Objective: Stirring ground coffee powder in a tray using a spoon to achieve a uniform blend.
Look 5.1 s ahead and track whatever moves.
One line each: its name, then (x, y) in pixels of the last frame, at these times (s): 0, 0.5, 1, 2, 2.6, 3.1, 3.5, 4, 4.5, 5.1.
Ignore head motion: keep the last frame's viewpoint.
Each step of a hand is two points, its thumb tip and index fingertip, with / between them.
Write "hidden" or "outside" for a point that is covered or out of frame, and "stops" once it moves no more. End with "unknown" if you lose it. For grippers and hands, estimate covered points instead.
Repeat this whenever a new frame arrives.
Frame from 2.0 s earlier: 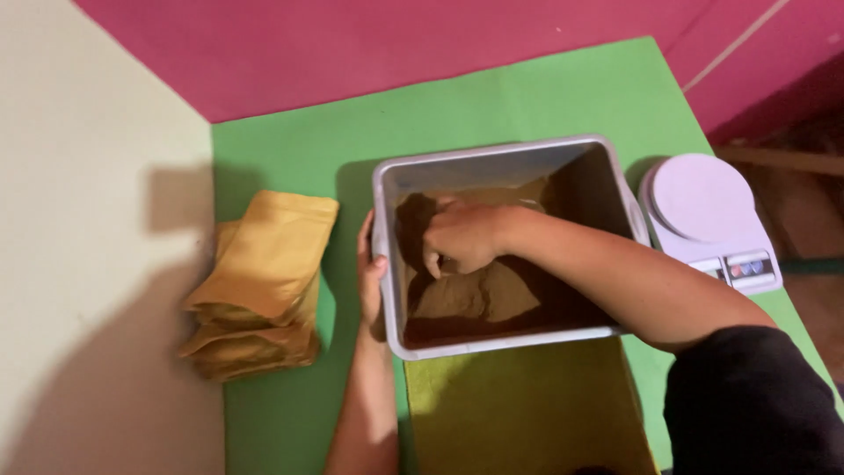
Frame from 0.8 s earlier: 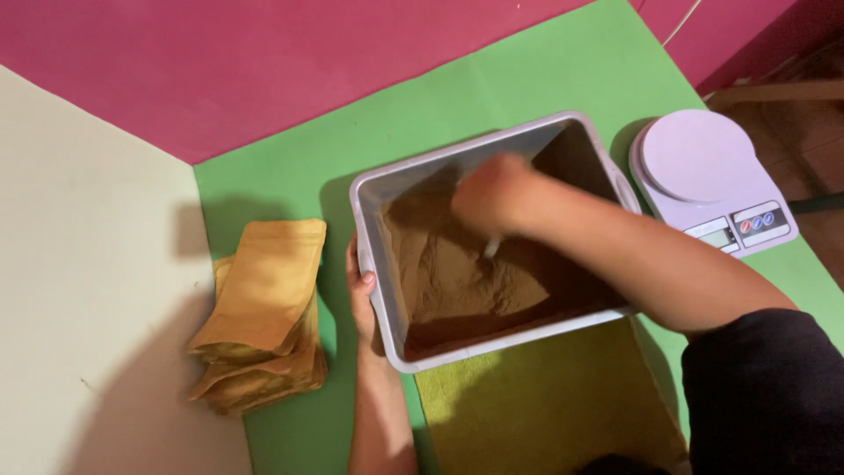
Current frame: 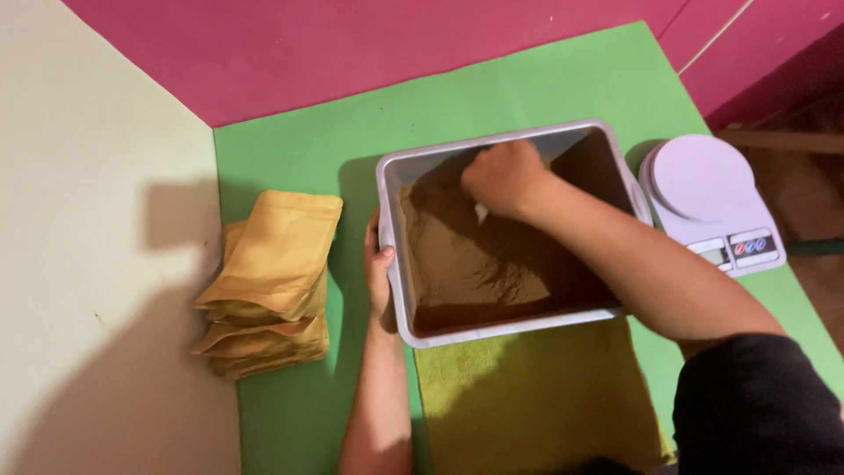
white plastic spoon: (483, 210) (493, 186) (497, 175) (459, 202) (494, 202) (503, 210) (493, 196) (488, 202) (474, 210) (496, 188)
right hand: (487, 176)/(490, 190) (516, 165)/(514, 173) (528, 159)/(522, 166) (480, 190)/(486, 196) (499, 186)/(498, 194) (509, 180)/(515, 184) (508, 173)/(507, 181) (501, 180)/(504, 182) (483, 191)/(486, 197) (519, 184)/(517, 178)

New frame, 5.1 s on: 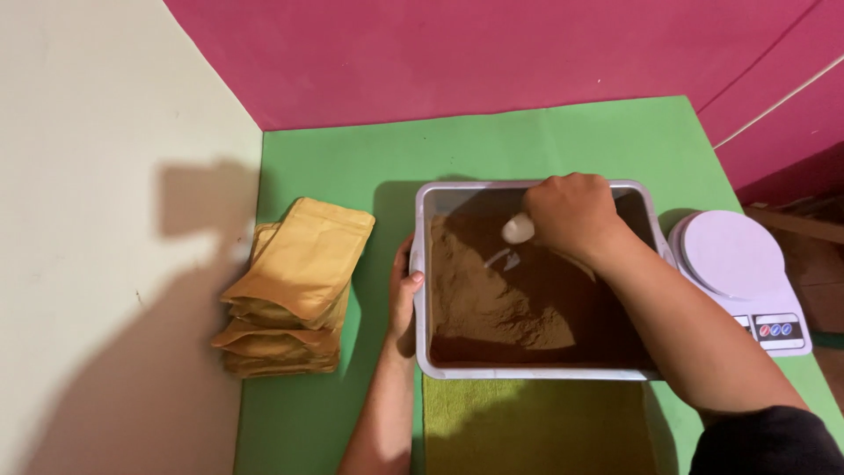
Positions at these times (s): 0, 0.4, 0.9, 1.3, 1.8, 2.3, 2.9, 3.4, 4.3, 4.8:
white plastic spoon: (525, 228) (491, 244) (508, 232) (463, 218) (471, 223) (465, 291) (501, 234) (506, 247) (502, 253) (502, 253)
right hand: (548, 228)/(547, 222) (506, 236)/(507, 238) (517, 229)/(531, 226) (477, 219)/(479, 224) (486, 222)/(489, 225) (484, 287)/(470, 274) (530, 230)/(509, 232) (534, 234)/(520, 241) (494, 231)/(474, 185) unknown

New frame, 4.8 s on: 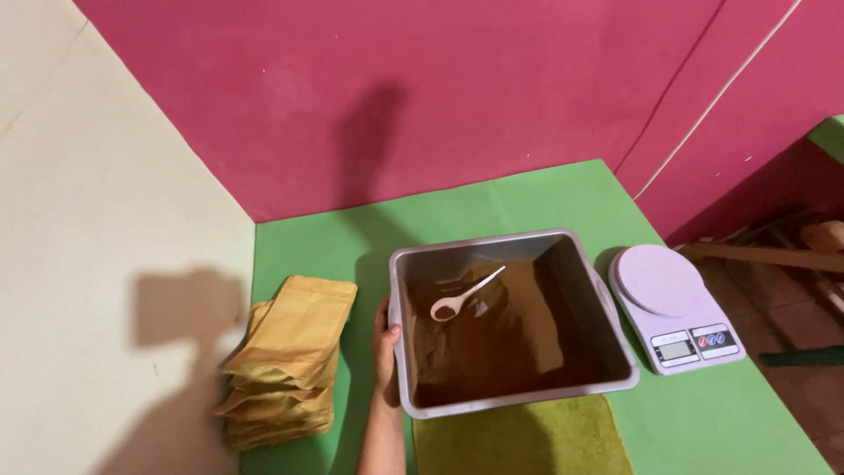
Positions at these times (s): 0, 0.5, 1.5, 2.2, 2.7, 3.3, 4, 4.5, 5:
white plastic spoon: (468, 293) (468, 293) (462, 274) (460, 266) (460, 272) (473, 279) (473, 279) (473, 279) (391, 347)
left hand: (400, 328)/(397, 293) (402, 321)/(394, 288) (409, 313)/(399, 282) (414, 313)/(404, 279) (410, 315)/(404, 282) (387, 320)/(392, 292) (399, 412)/(391, 390) (618, 420)/(619, 402) outside/(505, 459)

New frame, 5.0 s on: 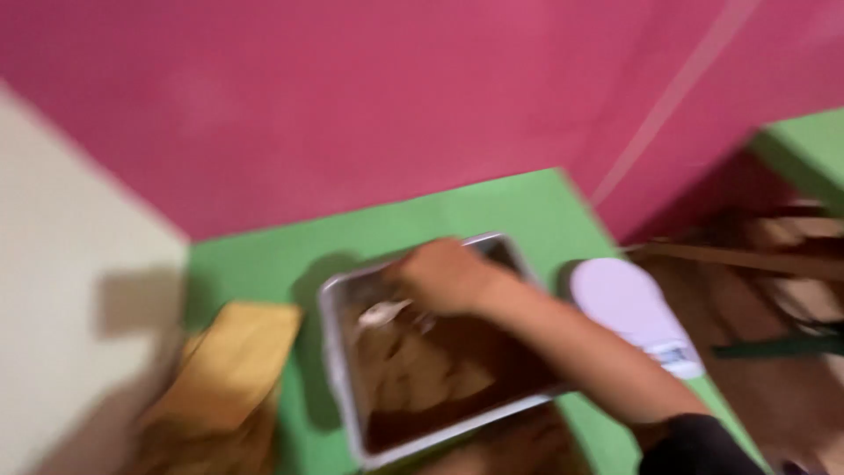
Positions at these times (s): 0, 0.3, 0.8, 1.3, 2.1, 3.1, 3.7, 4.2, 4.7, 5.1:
white plastic spoon: (400, 305) (495, 235) (505, 255) (522, 242) (502, 245) (500, 248) (505, 252) (500, 266) stops
left hand: outside/(484, 446) outside/(466, 448) (556, 467)/(584, 449) (593, 452)/(623, 445) (584, 453)/(616, 446) (586, 455)/(618, 445) (583, 459)/(616, 449) (588, 458)/(613, 452) (595, 448)/(619, 444) (594, 450)/(615, 441)
right hand: (386, 286)/(381, 280) (503, 238)/(494, 228) (519, 244)/(522, 245) (532, 236)/(521, 245) (532, 263)/(506, 279) (537, 270)/(534, 272) (530, 234)/(530, 222) (768, 257)/(760, 244) outside (517, 233)/(506, 223)

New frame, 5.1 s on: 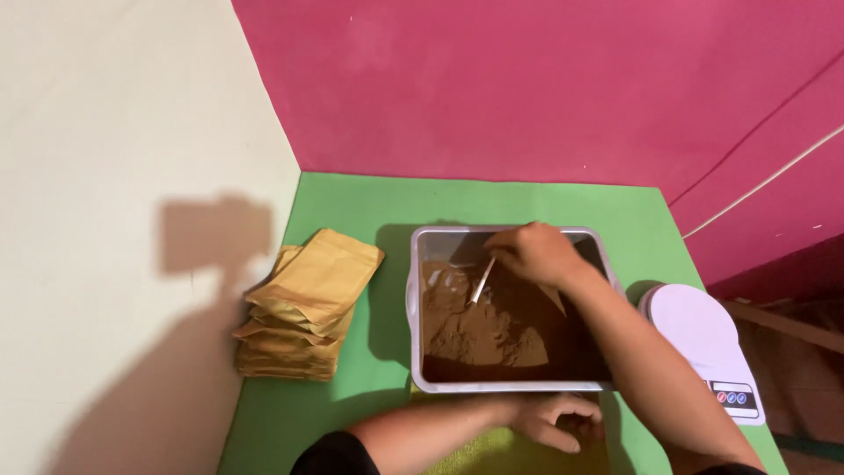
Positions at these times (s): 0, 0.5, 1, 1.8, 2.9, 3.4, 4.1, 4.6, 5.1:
white plastic spoon: (483, 280) (489, 290) (493, 256) (479, 281) (470, 302) (494, 286) (482, 285) stops
left hand: (580, 449)/(597, 440) outside (423, 368)/(417, 312) (427, 374)/(418, 304) (438, 371)/(429, 311) (435, 372)/(424, 310) (427, 361)/(416, 303) (427, 368)/(416, 302) (433, 360)/(441, 314)
right hand: (493, 255)/(484, 249) (500, 285)/(490, 285) (511, 256)/(504, 253) (488, 281)/(487, 275) (472, 300)/(465, 296) (504, 261)/(513, 261) (672, 404)/(680, 400) unknown

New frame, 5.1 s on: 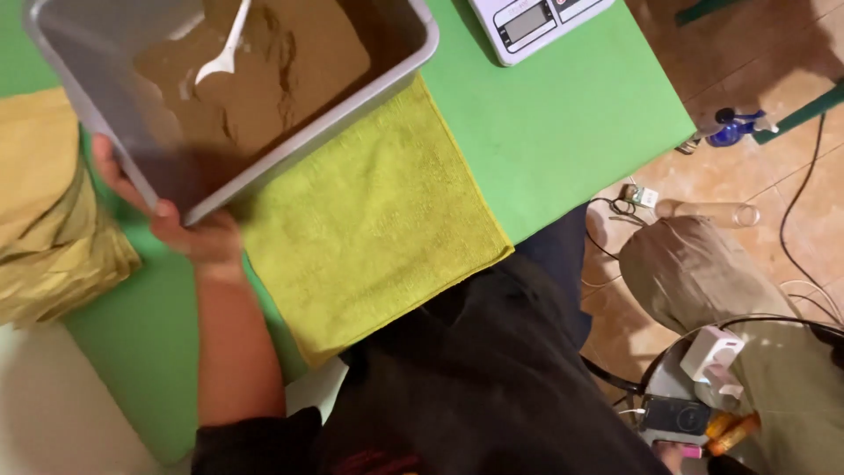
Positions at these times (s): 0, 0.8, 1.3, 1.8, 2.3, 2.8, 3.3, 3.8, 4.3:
black smartphone: (675, 417) (682, 411) (670, 414) (657, 416) (627, 335) (526, 318) (489, 288) (515, 273) (501, 281)
left hand: (161, 200)/(102, 138) (141, 207)/(150, 174) (126, 211)/(101, 176) (155, 212)/(102, 166) (185, 192)/(108, 137) (162, 199)/(109, 140) (164, 193)/(111, 137) (149, 195)/(105, 139) (168, 188)/(125, 152)
right hand: (673, 456)/(691, 443) (646, 465)/(659, 453) unknown

